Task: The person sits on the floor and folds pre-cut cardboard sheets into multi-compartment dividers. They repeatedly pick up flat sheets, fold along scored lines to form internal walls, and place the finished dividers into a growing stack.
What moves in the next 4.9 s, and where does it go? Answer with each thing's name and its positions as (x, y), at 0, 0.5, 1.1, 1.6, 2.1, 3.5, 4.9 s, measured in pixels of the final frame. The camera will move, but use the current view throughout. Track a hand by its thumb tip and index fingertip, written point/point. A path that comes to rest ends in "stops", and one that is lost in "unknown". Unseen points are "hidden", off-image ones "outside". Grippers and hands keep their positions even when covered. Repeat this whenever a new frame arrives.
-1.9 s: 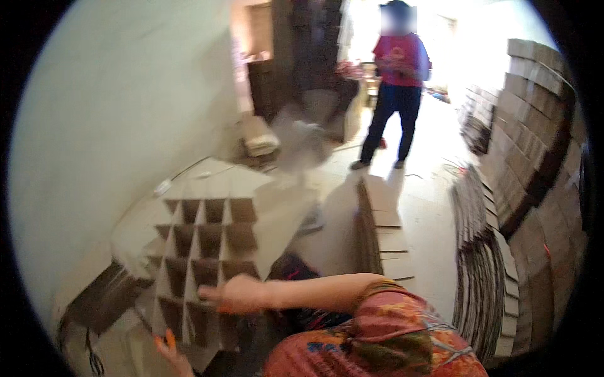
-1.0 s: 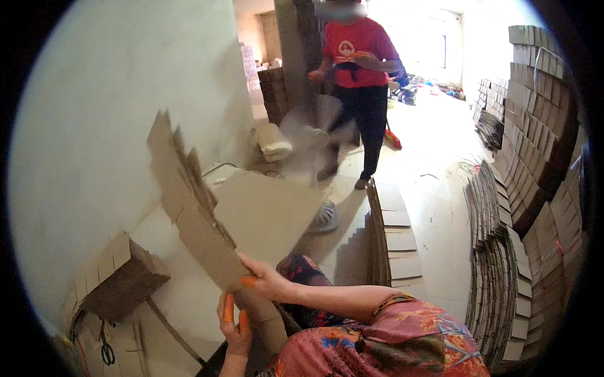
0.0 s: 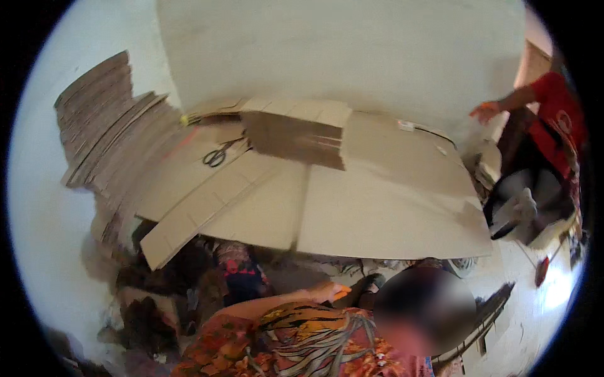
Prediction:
cardboard grid divider: (477, 325) (468, 303) (468, 291) (468, 275) stops
bundle of slotted cardboard sheets: (294, 118) (294, 118) (276, 115) (346, 115) (422, 120) hidden hidden
stack of slotted cardboard sheets: (297, 151) (297, 151) (297, 151) (297, 151) (297, 151) (302, 139) (289, 143)
left hand: (342, 294)/(349, 288) (248, 177)/(248, 178) (227, 115)/(223, 123) (286, 98)/(285, 104) (375, 92)/(370, 98) (336, 152)/(333, 152) (254, 208)/(249, 205)
right hand: (441, 367)/(451, 362) (460, 323)/(472, 317) (318, 115)/(326, 116) (393, 145)/(400, 138) (458, 164)/(464, 153) (396, 251)/(391, 248) (362, 230)/(359, 233)

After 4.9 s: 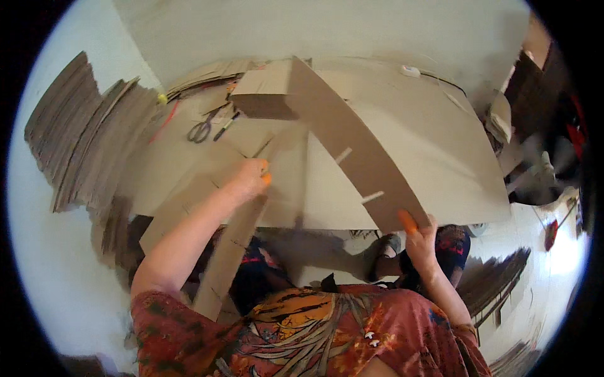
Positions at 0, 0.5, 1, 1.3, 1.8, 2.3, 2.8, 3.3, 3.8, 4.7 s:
cardboard grid divider: (354, 151) (352, 177) (360, 189) (339, 194) (336, 197) (349, 216) (348, 218) (344, 221) (366, 202) (405, 174)
long slotted cardboard strip: (231, 250) (326, 257) (325, 255) (312, 263) (306, 265) (327, 274) (327, 273) (321, 275) (352, 257) (390, 216)
long slotted cardboard strip: hidden hidden hidden (202, 195) (252, 235) (311, 244) (314, 249) (313, 250) (347, 232) (381, 199)
long slotted cardboard strip: hidden hidden hidden hidden hidden (201, 196) (212, 190) (260, 228) (337, 208) (389, 177)
left hand: (268, 176)/(262, 172) (357, 230)/(350, 228) (330, 192)/(322, 174) (246, 168)/(235, 159) (295, 171)/(291, 171) (253, 168)/(237, 153) (239, 167)/(230, 165) (301, 162)/(296, 158) (331, 126)/(321, 102) (351, 86)/(353, 81)
right hand: (400, 213)/(396, 215) (402, 219)/(398, 215) (402, 220)/(410, 201) (373, 198)/(370, 183) (384, 203)/(374, 178) (398, 212)/(389, 179) (395, 214)/(388, 184) (400, 218)/(392, 184) (433, 187)/(427, 162) (442, 146)/(437, 143)

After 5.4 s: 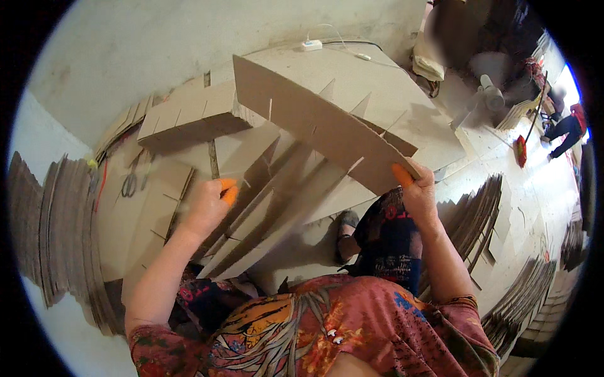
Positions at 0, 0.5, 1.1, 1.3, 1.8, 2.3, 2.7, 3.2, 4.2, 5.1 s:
cardboard grid divider: (293, 184) (297, 190) (310, 183) (316, 179) (325, 178) (328, 177) (312, 187) (278, 158) (282, 161) (282, 161)
slotted cardboard sheet: (321, 127) (326, 130) (317, 153) (317, 150) (316, 154) (331, 162) (320, 172) (275, 153) hidden (312, 134)
slotted cardboard sheet: hidden hidden hidden hidden hidden hidden hidden (159, 134) (280, 136) (287, 154)
left hand: (233, 191)/(232, 185) (222, 189)/(222, 183) (224, 185)/(223, 176) (251, 184)/(246, 168) (291, 180)/(283, 177) (288, 155)/(270, 149) (273, 165)/(261, 169) (178, 137)/(176, 134) (205, 109)/(202, 102) (212, 129)/(216, 126)
right hand: (393, 168)/(390, 163) (402, 165)/(398, 158) (385, 180)/(381, 173) (383, 178)/(379, 171) (381, 192)/(378, 185) (384, 200)/(390, 173) (384, 208)/(366, 179) (327, 171)/(310, 152) (367, 165)/(363, 157) (359, 186)/(357, 182)

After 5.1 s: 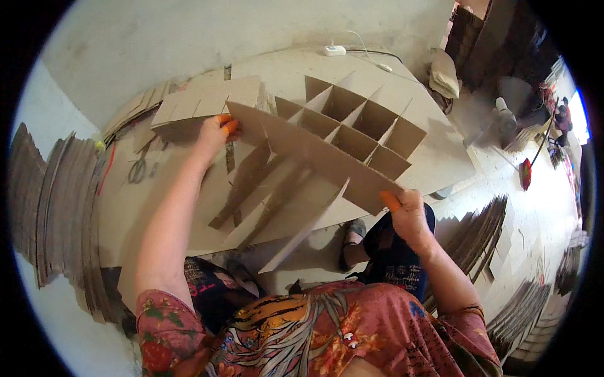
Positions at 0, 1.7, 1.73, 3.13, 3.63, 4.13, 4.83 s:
cardboard grid divider: (311, 165) (311, 165) (311, 165) (319, 160) (316, 147) (333, 177) (518, 284)
slotted cardboard sheet: (311, 156) hidden hidden (321, 171) hidden hidden hidden
slotted cardboard sheet: hidden (286, 125) (287, 131) (293, 200) hidden hidden hidden
left hand: (234, 121)/(238, 119) (222, 115)/(218, 102) (216, 116)/(214, 105) (245, 191)/(242, 181) (201, 174)/(213, 168) (298, 225)/(305, 202) (296, 261)/(301, 255)
right hand: (381, 195)/(379, 191) (382, 163)/(375, 153) (380, 171)/(373, 162) (359, 212)/(352, 180) (393, 153)/(412, 140) (344, 190)/(341, 171) (478, 288)/(492, 278)

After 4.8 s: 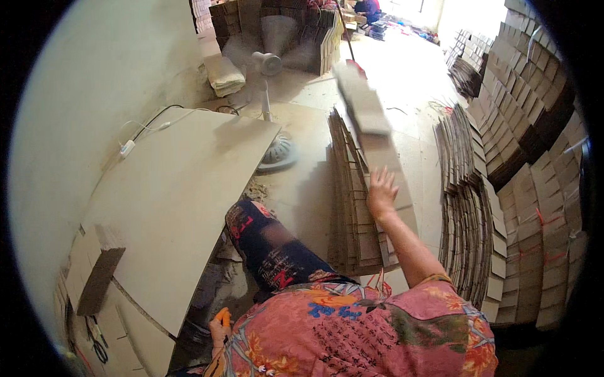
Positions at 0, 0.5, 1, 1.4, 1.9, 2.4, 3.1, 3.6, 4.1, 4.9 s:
cardboard grid divider: (376, 156) (369, 177) (367, 180) (366, 181) (282, 194) stops
partly built cardboard divider: hidden hidden hidden hidden hidden (79, 252) (150, 269) (146, 278) (137, 287) (151, 295)
long slotted cardboard strip: hidden hidden hidden hidden hidden hidden (137, 375) (138, 373) (183, 344) (199, 344)
left hand: (228, 315)/(226, 309) (227, 322)/(225, 316) (228, 325)/(228, 319) (237, 310)/(236, 307) (113, 269)/(98, 261) (88, 250)/(87, 246) (139, 354)/(133, 355) (123, 344)/(125, 349) (164, 299)/(162, 303) (132, 343)/(126, 343)
right hand: (375, 188)/(376, 169) (380, 201)/(398, 198) (383, 199)/(391, 203) (395, 208)/(401, 213) (392, 190)/(402, 194) (275, 191)/(269, 177) (196, 265)/(196, 264) (192, 267)/(192, 264) (179, 265)/(177, 264) (163, 276)/(154, 269)

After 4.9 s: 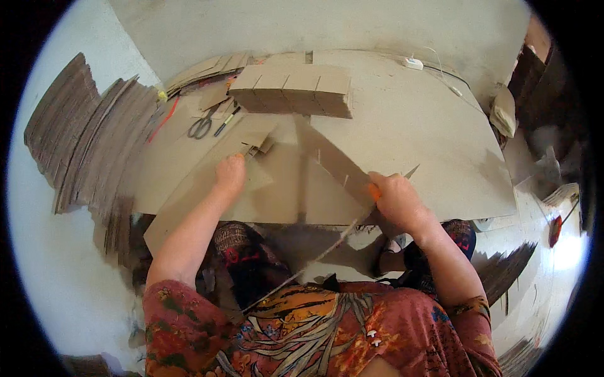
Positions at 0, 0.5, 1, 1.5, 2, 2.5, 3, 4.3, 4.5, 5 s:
partly built cardboard divider: (340, 184) (343, 188) (360, 199) (345, 200) (344, 206) (362, 194) (390, 161) (376, 177) (370, 175) (391, 169)
long slotted cardboard strip: (316, 259) (313, 262) (337, 265) (326, 258) (326, 263) (355, 244) (379, 204) hidden hidden hidden
long slotted cardboard strip: (208, 184) (244, 216) (319, 238) (306, 239) (313, 239) (344, 223) (373, 185) hidden hidden hidden
long slotted cardboard strip: hidden hidden (218, 180) (212, 186) (280, 219) (329, 203) (369, 164) hidden hidden hidden
slotted cardboard sheet: hidden hidden hidden hidden hidden (292, 79) (296, 77) (461, 112) (448, 126) (435, 147)
left hand: (241, 169)/(235, 161) (274, 160)/(272, 156) (298, 173)/(289, 156) (239, 165)/(229, 169) (307, 163)/(300, 167) (312, 125)/(303, 110) (318, 94)/(315, 93) (343, 171)/(340, 164) (324, 171)/(324, 164) (309, 167)/(309, 159)
right hand: (375, 192)/(372, 176) (390, 200)/(380, 169) (416, 203)/(405, 178) (397, 194)/(387, 162) (399, 205)/(386, 171) (427, 173)/(415, 150) (444, 135)/(442, 115) (490, 183)/(489, 173) (480, 187)/(479, 180) (464, 190)/(463, 185)

